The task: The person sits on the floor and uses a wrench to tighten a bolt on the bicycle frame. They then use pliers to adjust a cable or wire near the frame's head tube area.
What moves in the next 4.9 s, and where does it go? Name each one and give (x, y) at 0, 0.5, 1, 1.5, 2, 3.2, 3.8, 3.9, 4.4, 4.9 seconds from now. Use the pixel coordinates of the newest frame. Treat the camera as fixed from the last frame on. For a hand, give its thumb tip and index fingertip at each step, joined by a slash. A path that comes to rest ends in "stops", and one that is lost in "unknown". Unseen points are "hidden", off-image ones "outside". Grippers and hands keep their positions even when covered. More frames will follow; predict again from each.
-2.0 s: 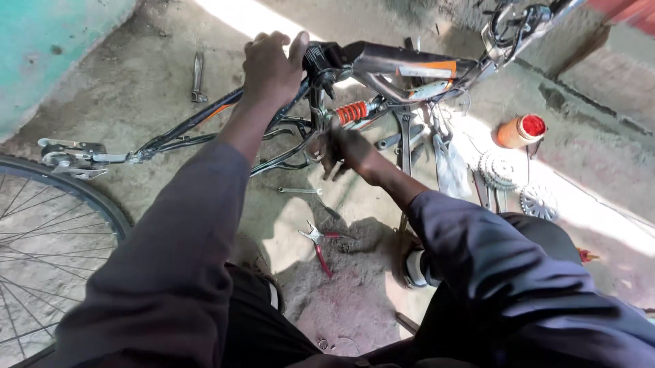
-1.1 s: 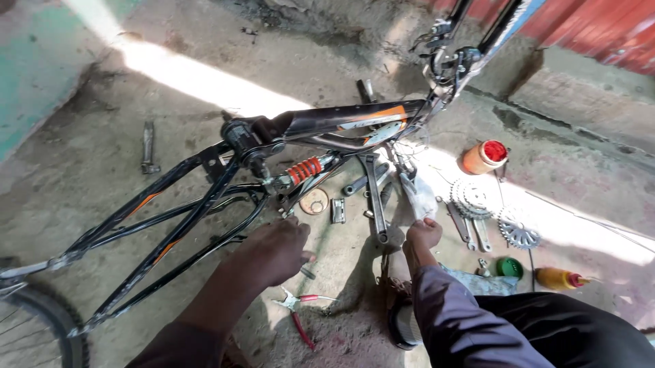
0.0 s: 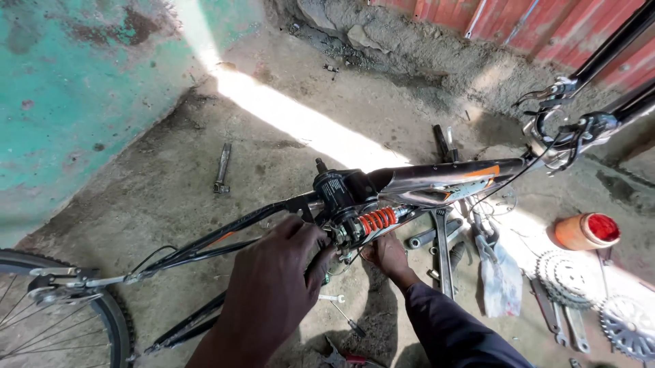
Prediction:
small dark metal threaded ring: hidden hidden (339, 270) (359, 241) (355, 236) (331, 222) (341, 246) (344, 246) (378, 254) hidden
left hand: (325, 252)/(315, 245) (291, 239)/(291, 233) (318, 272)/(321, 255) (352, 260)/(344, 243) (334, 224)/(336, 221) (305, 232)/(303, 222) (333, 243)/(333, 229) (329, 242)/(330, 236) (367, 246)/(370, 252) (295, 271)/(271, 241)
right hand: (367, 251)/(372, 228) (388, 235)/(397, 221) (343, 280)/(355, 242) (335, 263)/(355, 206) (348, 279)/(358, 215) (339, 282)/(329, 245) (338, 285)/(336, 272) (353, 283)/(348, 274) (356, 300)/(367, 236) (411, 295)/(421, 256)

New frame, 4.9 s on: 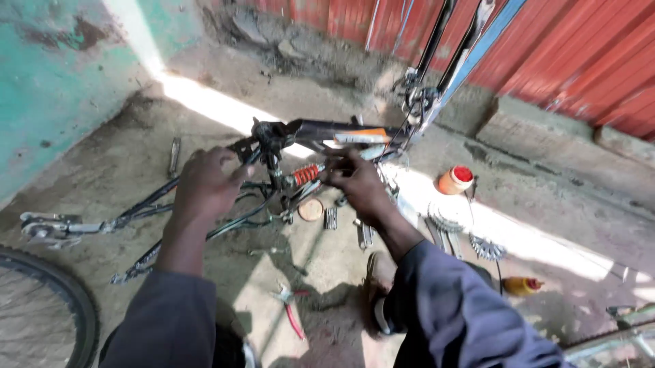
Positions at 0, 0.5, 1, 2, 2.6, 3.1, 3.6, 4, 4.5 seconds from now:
left hand: (246, 165)/(229, 156) (254, 188)/(227, 149) (249, 179)/(237, 150) (246, 173)/(236, 146) (255, 174)/(237, 148) (251, 174)/(235, 147) (257, 170)/(235, 145) (261, 173)/(237, 148) (248, 174)/(234, 147)
right hand: (322, 178)/(328, 157) (285, 158)/(299, 155) (276, 149)/(295, 153) (270, 147)/(293, 149) (279, 140)/(289, 156) (276, 141)/(292, 151) (270, 141)/(287, 153) (273, 143)/(279, 160) (278, 144)/(284, 158)

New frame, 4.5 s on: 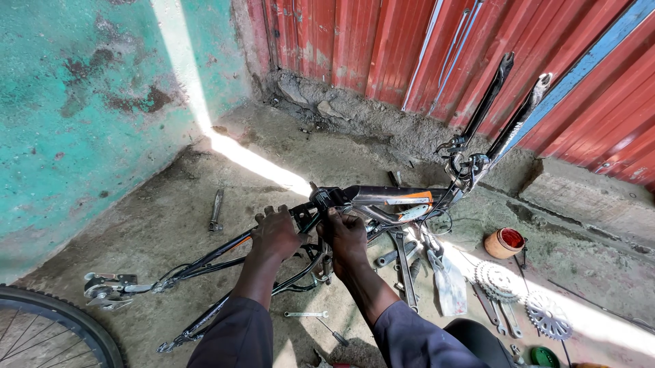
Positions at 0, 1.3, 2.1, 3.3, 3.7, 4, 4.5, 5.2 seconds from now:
left hand: (293, 235)/(281, 208) (294, 235)/(280, 207) (304, 235)/(282, 208) (306, 235)/(283, 209) (307, 233)/(282, 209) (297, 232)/(282, 208) stops
right hand: (328, 210)/(333, 224) (331, 208)/(336, 221) (329, 209)/(341, 211) (325, 211)/(341, 215) (333, 204)/(335, 218) (319, 213)/(340, 215) (322, 215)/(343, 212) (332, 205)/(336, 219)

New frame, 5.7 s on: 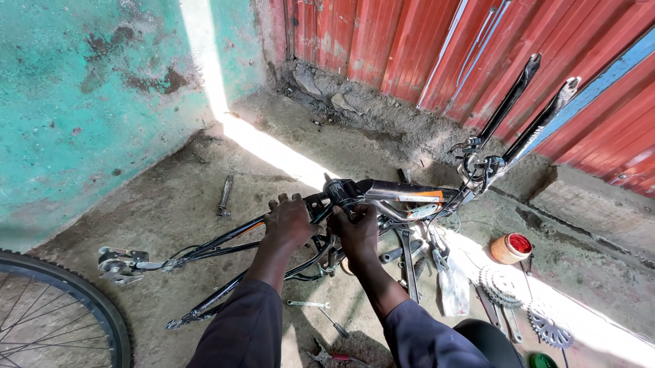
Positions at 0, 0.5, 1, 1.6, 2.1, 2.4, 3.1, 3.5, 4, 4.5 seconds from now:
right hand: (326, 205)/(347, 211) (336, 199)/(346, 214) (337, 206)/(354, 208) (339, 201)/(352, 210) (356, 197)/(337, 216) (344, 192)/(320, 225) (369, 196)/(330, 224) (343, 189)/(338, 212) (327, 203)/(349, 213) (333, 199)/(339, 216)

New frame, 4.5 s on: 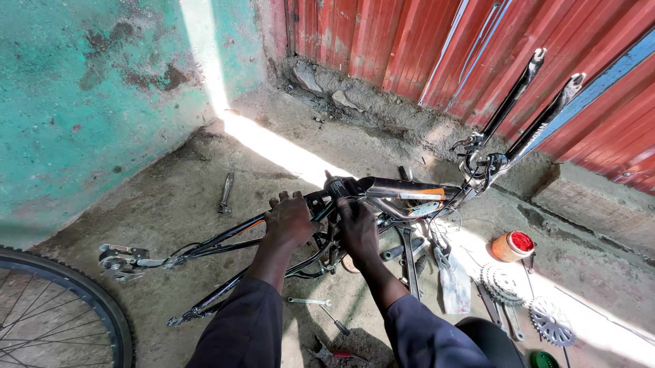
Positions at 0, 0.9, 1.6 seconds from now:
right hand: (334, 199)/(340, 216) (364, 193)/(337, 214) (342, 201)/(335, 229)

